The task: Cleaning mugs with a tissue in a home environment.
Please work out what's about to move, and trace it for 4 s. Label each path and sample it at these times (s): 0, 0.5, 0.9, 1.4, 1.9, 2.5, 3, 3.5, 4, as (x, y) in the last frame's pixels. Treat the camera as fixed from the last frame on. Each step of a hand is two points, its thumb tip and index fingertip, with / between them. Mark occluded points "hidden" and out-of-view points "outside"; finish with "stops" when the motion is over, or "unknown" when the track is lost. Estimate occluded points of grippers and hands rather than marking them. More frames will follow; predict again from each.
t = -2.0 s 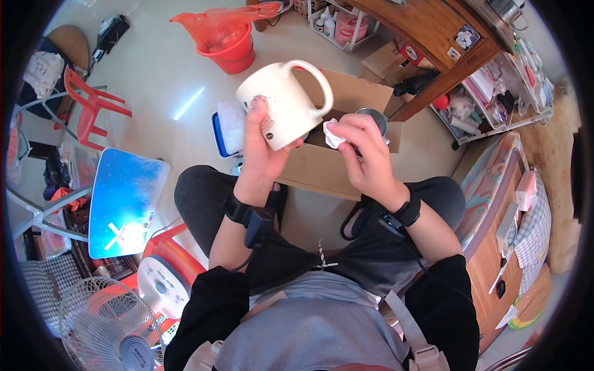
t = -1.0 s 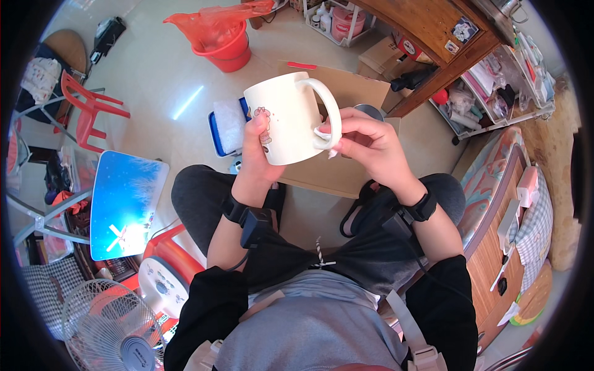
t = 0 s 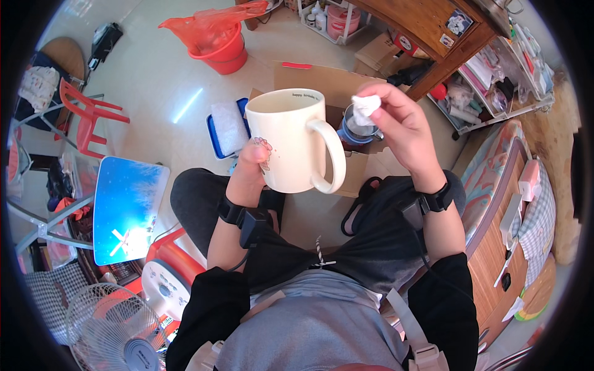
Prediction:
cream cartoon mug: (290, 141) (309, 153) (305, 146) (294, 116) (290, 108) (304, 119) (282, 106) (290, 111) (275, 108)
crumpled white tissue: (365, 109) (361, 135) (349, 120) (337, 124) (310, 143) (338, 115) (305, 156) (320, 128) (294, 153)
left hand: (265, 154)/(300, 113) (293, 157)/(319, 126) (285, 144)/(317, 120) (300, 129)/(301, 101) (293, 119)/(296, 97) (314, 138)/(305, 103) (244, 105)/(286, 98) (258, 103)/(302, 97) (236, 105)/(286, 90)
right hand: (371, 111)/(358, 96) (359, 142)/(343, 136) (357, 124)/(344, 115) (351, 131)/(341, 120) (327, 160)/(313, 146) (346, 126)/(342, 111) (323, 171)/(305, 166) (334, 161)/(319, 141) (314, 155)/(305, 143)

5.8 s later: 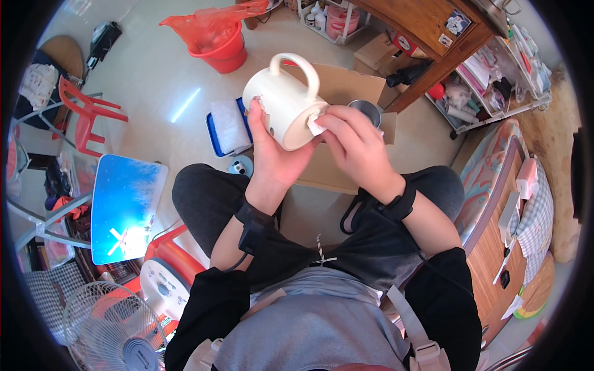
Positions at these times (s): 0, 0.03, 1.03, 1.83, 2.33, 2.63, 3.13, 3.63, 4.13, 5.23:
cream cartoon mug: (284, 105) (281, 104) (299, 110) (328, 116) (350, 111) (364, 117) (386, 139) (343, 138) (376, 110) (319, 120)
crumpled white tissue: (316, 125) (316, 126) (316, 152) (295, 132) (282, 120) (260, 126) (284, 117) (298, 99) (331, 139) (302, 102)
left hand: (247, 101)/(296, 88) (245, 101)/(294, 87) (263, 101)/(313, 91) (306, 117)/(301, 98) (283, 110)/(287, 93) (246, 97)/(271, 124) (271, 100)/(287, 102) (294, 115)/(291, 94) (318, 146)/(323, 132) (298, 114)/(301, 96)
right hand: (327, 137)/(321, 126) (325, 138)/(319, 126) (338, 133)/(341, 136) (370, 88)/(372, 108) (387, 84)/(385, 102) (386, 89)/(386, 106) (387, 106)/(364, 106) (368, 98)/(356, 109) (403, 97)/(370, 84) (361, 88)/(370, 113)

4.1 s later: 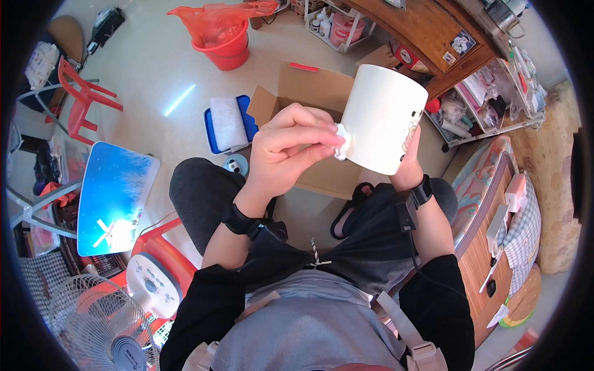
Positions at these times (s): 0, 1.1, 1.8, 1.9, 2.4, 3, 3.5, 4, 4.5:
cream cartoon mug: (382, 119) (325, 124) (327, 119) (326, 118) (335, 108) (336, 107) (359, 83) (337, 98) (345, 90)
crumpled white tissue: (343, 142) (315, 104) (310, 103) hidden hidden hidden (313, 112) (304, 98) (310, 112)
left hand: (329, 148)/(336, 134) (309, 115)/(314, 98) (304, 111)/(306, 97) (324, 127)/(327, 114) (329, 141)/(337, 131) (327, 133)/(337, 122) (311, 121)/(318, 111) (302, 103)/(302, 94) (305, 109)/(308, 100)
right hand: (408, 108)/(380, 93) (368, 96)/(374, 121) (362, 96)/(369, 117) (362, 95)/(367, 116) (374, 89)/(379, 110) (371, 88)/(376, 108) (398, 77)/(400, 98) (377, 82)/(383, 106) (388, 82)/(391, 104)

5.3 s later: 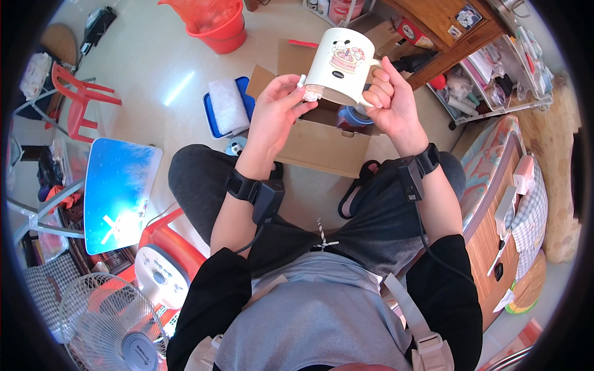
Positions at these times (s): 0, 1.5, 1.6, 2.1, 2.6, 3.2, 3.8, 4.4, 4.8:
cream cartoon mug: (341, 67) (326, 82) (319, 80) (318, 67) (314, 70) (313, 69) (344, 53) (350, 54) (343, 60)
crumpled white tissue: (308, 90) (291, 72) (292, 76) (387, 249) (413, 252) (398, 246) (269, 36) (302, 62) (306, 76)
left hand: (301, 87)/(302, 79) (280, 70)/(286, 61) (279, 75)/(286, 63) (390, 256)/(407, 253) (410, 255)/(442, 237) (397, 244)/(436, 229) (255, 24)/(268, 6) (300, 67)/(300, 45) (306, 76)/(305, 62)
right hand: (387, 59)/(389, 80) (365, 64)/(369, 80) (355, 62)/(362, 78) (357, 53)/(360, 68) (352, 53)/(354, 69) (350, 54)/(354, 69) (394, 44)/(401, 68) (399, 51)/(405, 73) (392, 59)/(399, 69)

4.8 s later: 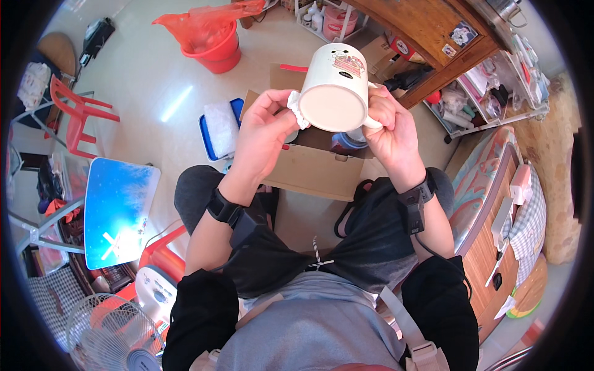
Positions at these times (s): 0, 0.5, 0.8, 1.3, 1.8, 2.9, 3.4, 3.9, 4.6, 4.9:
cream cartoon mug: (335, 88) (328, 93) (330, 110) (331, 112) (319, 129) (301, 157) (320, 170) (336, 147) (350, 101) (352, 96)
crumpled white tissue: (297, 109) (291, 115) (284, 104) (288, 109) (280, 97) (272, 97) (328, 166) (293, 120) (293, 118) (302, 127)
left hand: (297, 109)/(296, 93) (292, 116)/(292, 100) (287, 112)/(289, 92) (294, 115)/(298, 99) (281, 105)/(286, 88) (268, 105)/(262, 77) (311, 167)/(321, 161) (290, 132)/(292, 112) (294, 123)/(294, 100) (303, 128)/(300, 110)
right hand: (384, 85)/(392, 96) (380, 87)/(385, 102) (387, 97)/(393, 132) (382, 126)/(381, 148) (353, 157)/(365, 160) (338, 196)/(356, 196) (330, 199)/(348, 197) (355, 183)/(374, 187) (389, 101)/(396, 127) (388, 99)/(397, 123)

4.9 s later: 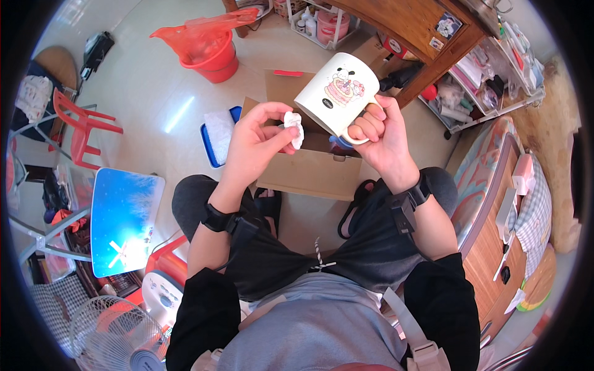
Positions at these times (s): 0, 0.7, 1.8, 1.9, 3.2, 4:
cream cartoon mug: (338, 95) (348, 89) outside outside outside outside
crumpled white tissue: (294, 129) (272, 117) (236, 109) (236, 109) (307, 157) (321, 189)
left hand: (295, 130)/(292, 112) (269, 116)/(268, 100) (235, 110)/(240, 95) (234, 112)/(239, 97) (310, 161)/(311, 154) (306, 205)/(301, 191)
right hand: (378, 96)/(387, 119) (393, 90)/(402, 120) unknown

